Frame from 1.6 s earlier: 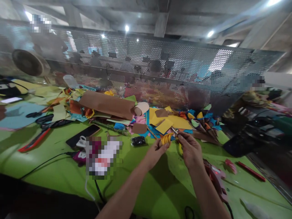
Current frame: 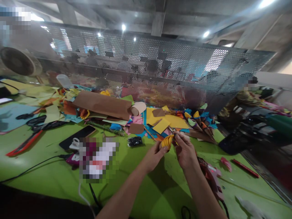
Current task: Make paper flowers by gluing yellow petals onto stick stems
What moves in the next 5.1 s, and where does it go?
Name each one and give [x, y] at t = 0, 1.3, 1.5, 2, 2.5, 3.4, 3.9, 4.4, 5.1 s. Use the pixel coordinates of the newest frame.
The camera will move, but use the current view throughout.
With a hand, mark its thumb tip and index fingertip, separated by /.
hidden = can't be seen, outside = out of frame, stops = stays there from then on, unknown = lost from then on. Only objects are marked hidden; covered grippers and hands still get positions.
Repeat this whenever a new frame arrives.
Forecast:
left hand: [168, 147]/[168, 142] [169, 148]/[170, 144] [169, 147]/[169, 144] [168, 147]/[167, 143] [169, 149]/[167, 145] [167, 146]/[170, 147] [167, 146]/[168, 143] [170, 149]/[169, 144] [166, 145]/[171, 151]

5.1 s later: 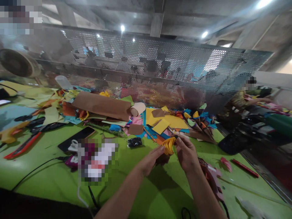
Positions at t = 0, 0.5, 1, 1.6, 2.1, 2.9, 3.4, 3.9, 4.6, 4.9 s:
left hand: [166, 146]/[170, 151] [165, 145]/[170, 146] [169, 150]/[170, 146] [172, 155]/[169, 147] [173, 158]/[169, 145] [173, 159]/[172, 147] [173, 159]/[171, 145] [173, 159]/[170, 148] [174, 160]/[173, 147] [174, 160]/[172, 147]

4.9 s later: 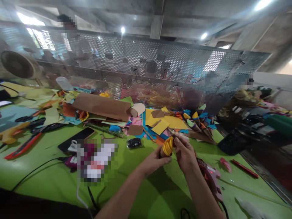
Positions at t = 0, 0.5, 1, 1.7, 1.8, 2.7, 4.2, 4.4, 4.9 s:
yellow paper flower on brown cone stem: [167, 148] [166, 147] [159, 141] [162, 139] [166, 137] [158, 148] [165, 148] stops
left hand: [173, 160]/[172, 147] [173, 159]/[171, 146] [167, 147]/[164, 138] [166, 153]/[163, 136] [160, 152]/[158, 135] [134, 137]/[132, 132] [159, 156]/[165, 151] [160, 156]/[166, 152] [164, 160]/[167, 151]
right hand: [175, 138]/[174, 135] [175, 138]/[174, 135] [170, 140]/[168, 137] [159, 147]/[160, 140] [161, 145]/[162, 139] [156, 153]/[157, 151] [175, 140]/[171, 134] [175, 140]/[172, 135] [176, 140]/[174, 138]

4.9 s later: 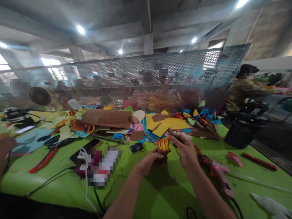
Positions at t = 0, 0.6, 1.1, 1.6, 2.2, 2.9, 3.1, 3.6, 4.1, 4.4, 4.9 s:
yellow paper flower on brown cone stem: [163, 147] [162, 146] [162, 146] [164, 148] [158, 141] [158, 153] [157, 154] stops
left hand: [164, 159]/[167, 150] [160, 155]/[169, 155] [160, 156]/[168, 153] [169, 158]/[169, 151] [164, 151]/[161, 139] [134, 138]/[132, 136] [136, 133]/[138, 137] [135, 126]/[137, 127] [134, 122]/[135, 124] [135, 125]/[137, 124] [138, 124]/[139, 125]
right hand: [170, 137]/[171, 136] [171, 136]/[170, 133] [171, 137]/[170, 134] [169, 137]/[170, 135] [157, 147]/[159, 142] [157, 156]/[157, 156] [161, 147]/[162, 146] [166, 139]/[164, 142] [170, 136]/[167, 140] stops

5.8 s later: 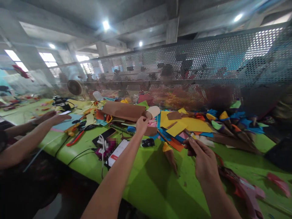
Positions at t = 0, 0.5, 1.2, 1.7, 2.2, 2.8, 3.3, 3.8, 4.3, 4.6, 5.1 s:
small plastic bag of black beads: [148, 143] [149, 142] [168, 136] [167, 141] [169, 143] stops
left hand: [148, 119]/[148, 121] [153, 145]/[151, 140] [164, 132]/[159, 133] [173, 145]/[167, 130] [176, 150]/[173, 137] [175, 151]/[175, 138] [174, 149]/[176, 140] [174, 146]/[177, 143] [170, 145]/[174, 144] [168, 141]/[174, 144] [172, 142]/[173, 144]
right hand: [188, 139]/[186, 141] [187, 140]/[186, 141] [177, 142]/[177, 142] [179, 142]/[180, 144] [179, 142]/[178, 145] [177, 144]/[178, 146] [179, 143]/[180, 145] [177, 144]/[180, 142] [177, 144]/[177, 145] [176, 144]/[177, 148] [174, 146]/[176, 146]

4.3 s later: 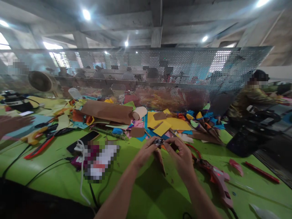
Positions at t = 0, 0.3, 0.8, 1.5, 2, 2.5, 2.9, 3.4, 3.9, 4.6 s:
right hand: [165, 143]/[165, 145] [165, 143]/[165, 147] [163, 145]/[164, 146] [162, 146]/[163, 143] [160, 146]/[160, 142] [161, 146]/[160, 143] [161, 147]/[160, 145] [162, 146]/[161, 146] [163, 145]/[162, 144] [164, 143]/[164, 140]

